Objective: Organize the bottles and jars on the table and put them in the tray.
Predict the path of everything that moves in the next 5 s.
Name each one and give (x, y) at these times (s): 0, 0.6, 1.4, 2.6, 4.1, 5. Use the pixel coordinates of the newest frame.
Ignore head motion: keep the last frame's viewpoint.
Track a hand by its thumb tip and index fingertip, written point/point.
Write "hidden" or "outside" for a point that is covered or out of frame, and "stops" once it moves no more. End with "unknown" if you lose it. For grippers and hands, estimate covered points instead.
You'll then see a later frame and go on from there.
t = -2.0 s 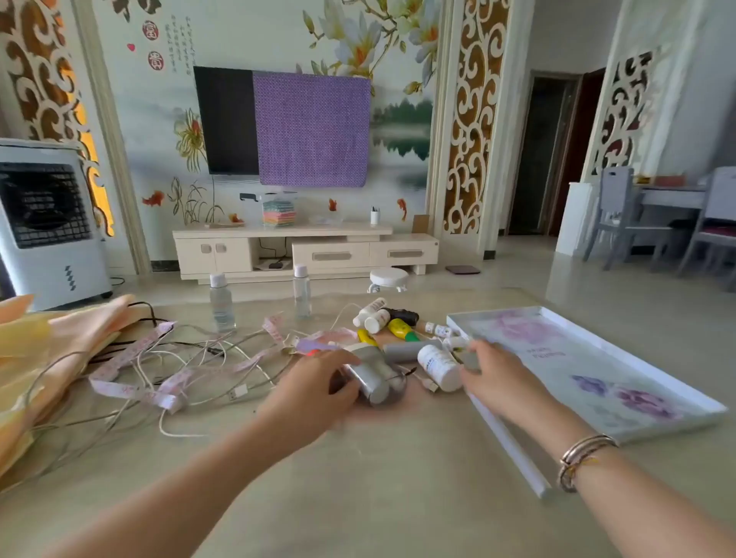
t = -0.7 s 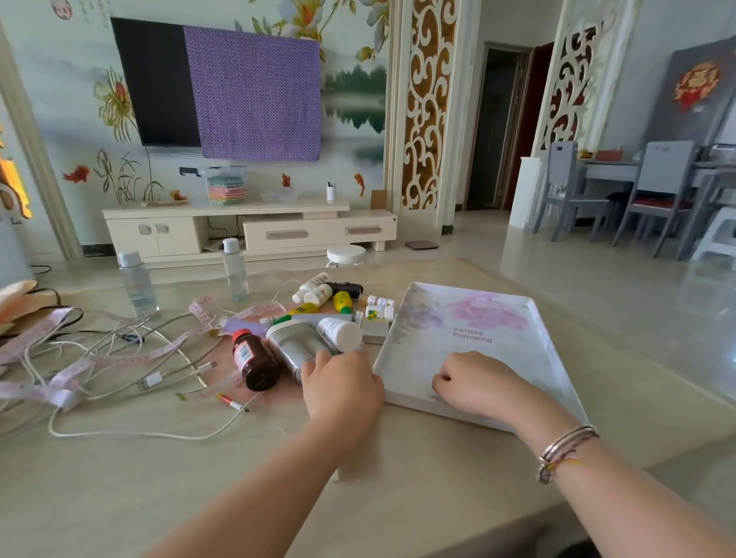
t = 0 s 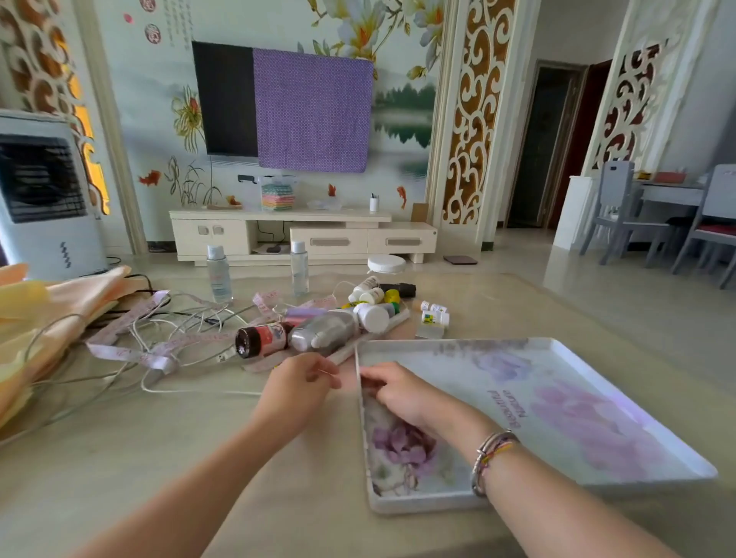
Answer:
white floral tray: (506, 408) (469, 420) stops
wide translucent gray container: (325, 331) (311, 330) (437, 307) (505, 335) hidden (515, 318)
clear bottle with white cap: (299, 268) (299, 268) (299, 268) (299, 268) (294, 256) (474, 331)
left hand: (321, 379)/(339, 373) (286, 355)/(296, 355) (364, 350)/(346, 329) (320, 374)/(326, 342) (238, 304)/(250, 302) (326, 351)/(327, 340)
right hand: (390, 398)/(345, 388) (305, 352)/(304, 309) (433, 295)/(439, 290) (490, 336)/(491, 312) (301, 243)/(313, 232) (475, 303)/(494, 289)

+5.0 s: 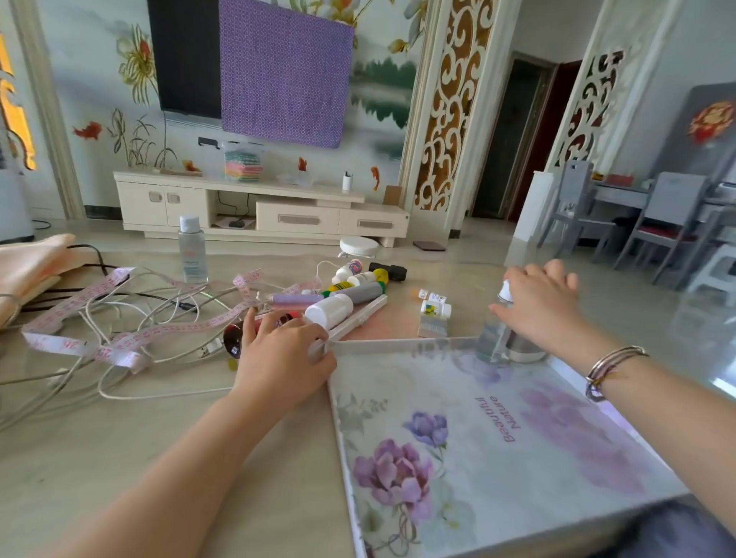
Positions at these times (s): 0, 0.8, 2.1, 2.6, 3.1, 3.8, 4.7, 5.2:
clear bottle with white cap: (497, 328) hidden (493, 312) stops
clear bottle with white cap: (192, 251) (192, 251) (466, 320) (467, 307) stops
brown bottle with red cap: (239, 337) (239, 337) hidden (276, 322) (250, 274) (417, 332) (433, 308) (433, 308)
wide white jar: (329, 312) (329, 312) (329, 312) (329, 312) (329, 312) (329, 312) (320, 318) (371, 313)
left hand: (331, 346)/(330, 333) (125, 290)/(140, 303) (289, 321)/(285, 335) (274, 319)/(266, 303) (255, 273)/(249, 295) (331, 344)/(318, 328) (270, 322)/(271, 332) (293, 334)/(296, 338)
right hand: (490, 296)/(509, 283) (188, 245)/(196, 206) (458, 296)/(472, 283) (444, 285)/(452, 266) (310, 262)/(314, 276) (406, 323)/(424, 301) (300, 302)/(333, 296) (351, 326)/(359, 287)

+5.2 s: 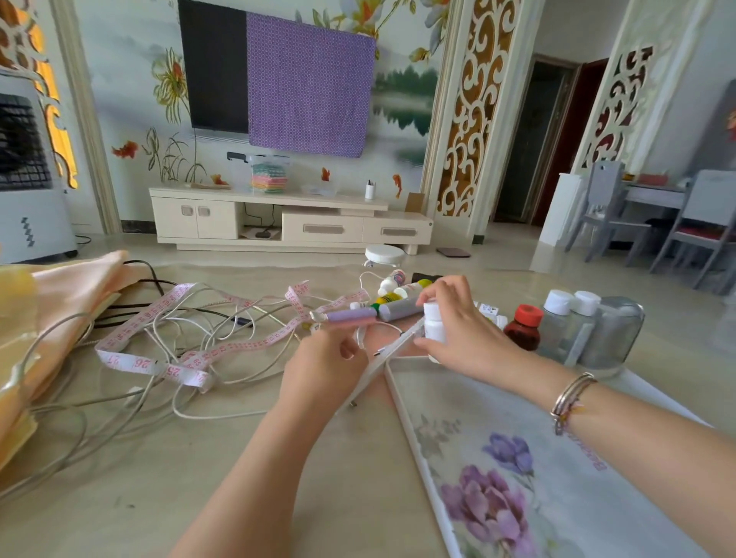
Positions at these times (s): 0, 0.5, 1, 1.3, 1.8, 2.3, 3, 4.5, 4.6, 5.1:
wide white jar: (436, 328) (463, 351) (474, 360) (479, 361) stops
gray cylindrical bottle: (400, 308) (400, 308) (400, 308) (400, 308) (392, 312) (390, 288) (457, 346) hidden (456, 348) (456, 348)
white bottle with colorful label: (413, 290) (413, 290) (413, 290) (413, 290) (413, 290) (413, 290) (413, 290) hidden (368, 254) (411, 325)
left hand: (356, 350)/(359, 353) (360, 356)/(363, 364) (359, 358)/(365, 365) (358, 357)/(364, 362) (328, 338)/(331, 342) (332, 333)/(337, 338) (383, 358)/(380, 355) (292, 321)/(297, 328) (297, 319)/(301, 327) (315, 336)/(319, 343)
right hand: (414, 341)/(421, 300) (443, 357)/(445, 316) (463, 358)/(468, 328) (465, 351)/(467, 314) (403, 307)/(393, 298) (388, 269)/(397, 267) (456, 319)/(458, 310) (365, 276)/(369, 267) (371, 265)/(369, 254) (399, 302)/(413, 311)

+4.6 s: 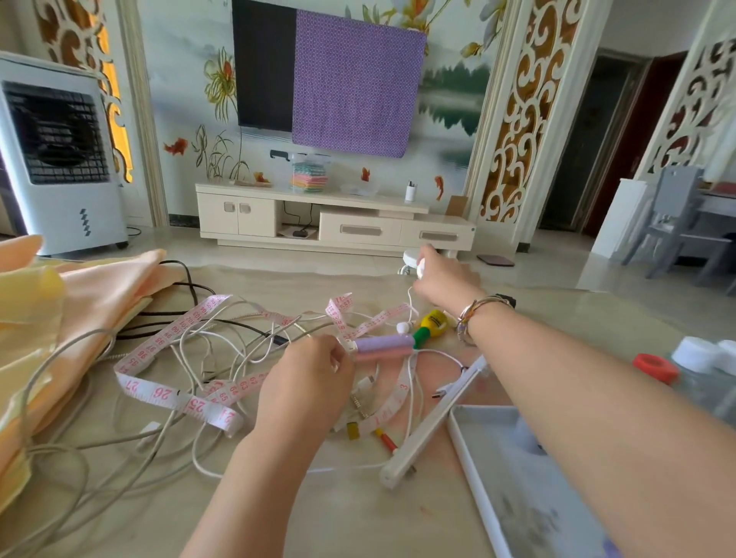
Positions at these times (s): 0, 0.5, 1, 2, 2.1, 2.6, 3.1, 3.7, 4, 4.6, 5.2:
white bottle with colorful label: (422, 268) (512, 386) (540, 423) (548, 409) stops
yellow bottle with green cap: (429, 327) (429, 327) (429, 327) (425, 337) (424, 330) (482, 373) (488, 415) (491, 407) stops
small white pill bottle: (579, 359) (579, 359) (579, 359) (579, 359) (579, 359) (579, 359) (579, 359) (579, 359) (568, 348) (545, 323) (521, 298)
left hand: (342, 347)/(346, 356) (365, 374)/(368, 381) (371, 371)/(376, 379) (369, 358)/(367, 373) (366, 357)/(366, 368) (371, 364)/(379, 369) (372, 366)/(382, 371) (386, 365)/(409, 381) (397, 370)/(415, 389) (397, 369)/(418, 393) (389, 368)/(426, 380)
right hand: (426, 282)/(423, 268) (480, 344)/(495, 356) (482, 336)/(508, 358) (416, 343)/(416, 336) (417, 333)/(415, 327) (476, 349)/(468, 338) (509, 384)/(483, 382) (539, 314)/(527, 318) (561, 367)/(553, 349) (558, 356)/(560, 342) (510, 299)/(511, 295)

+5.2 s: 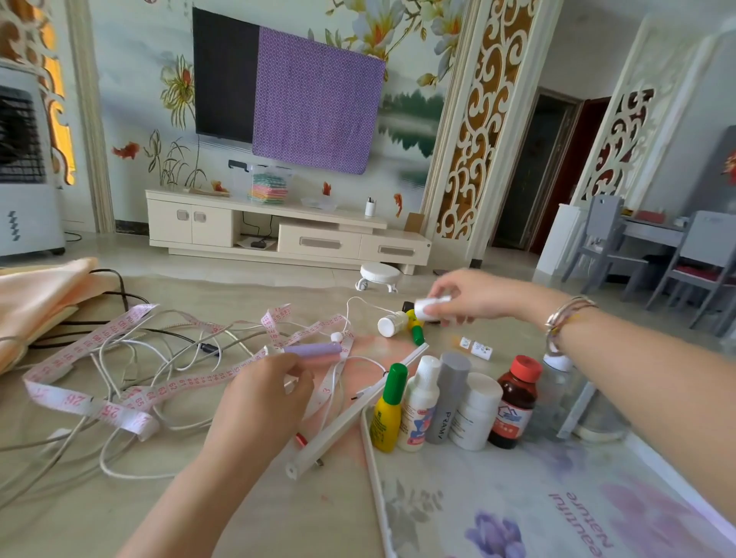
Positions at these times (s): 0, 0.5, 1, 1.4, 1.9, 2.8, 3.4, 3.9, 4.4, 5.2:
small white pill bottle: (432, 308) (410, 464) (393, 436) stops
white pill bottle with pale label: (392, 324) (392, 324) (392, 324) (392, 324) (392, 324) (392, 324) (385, 273) (442, 438) (434, 439) (432, 437)
left hand: (305, 372)/(333, 381) (291, 370)/(303, 382) (289, 368)/(301, 381) (293, 370)/(302, 386) (291, 371)/(303, 380) (327, 382)/(331, 392) (329, 383)/(329, 393) (344, 402)/(357, 393) (347, 403)/(358, 392) (330, 352)/(339, 363)
right hand: (422, 310)/(426, 306) (393, 481)/(407, 444) (384, 449)/(396, 407) (383, 462)/(416, 428) (414, 446)/(427, 450) (421, 315)/(403, 308) (368, 290)/(372, 274) (439, 465)/(437, 428) (417, 447)/(435, 393) (432, 278)/(430, 282)

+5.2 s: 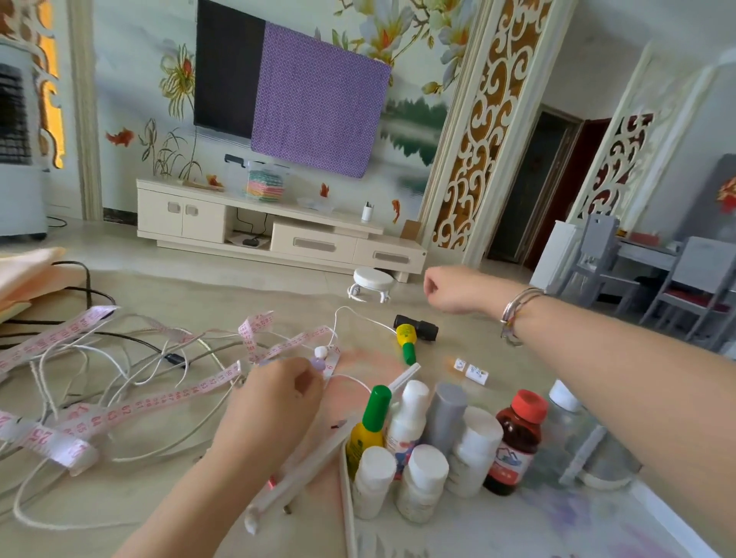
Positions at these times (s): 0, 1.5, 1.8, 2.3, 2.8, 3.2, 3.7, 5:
black cylindrical bottle: (416, 328) (410, 304) (465, 357) (478, 492) (461, 477) stops
small amber vial with white cap: (469, 370) (469, 370) (469, 370) (469, 370) (469, 370) (469, 370) (479, 374) (508, 492)
left hand: (310, 373)/(320, 386) (320, 387)/(322, 402) (328, 404)/(336, 406) (347, 422)/(380, 433) (333, 429)/(367, 422) (332, 403)/(350, 413) (358, 385)/(359, 390) (357, 414)/(374, 411)
right hand: (429, 295)/(427, 298) (410, 318)/(416, 310) (440, 368)/(453, 350) (458, 515)/(486, 488) (506, 433)/(508, 418) (460, 361)/(458, 360) (467, 378)/(482, 381) (489, 473)/(511, 461)

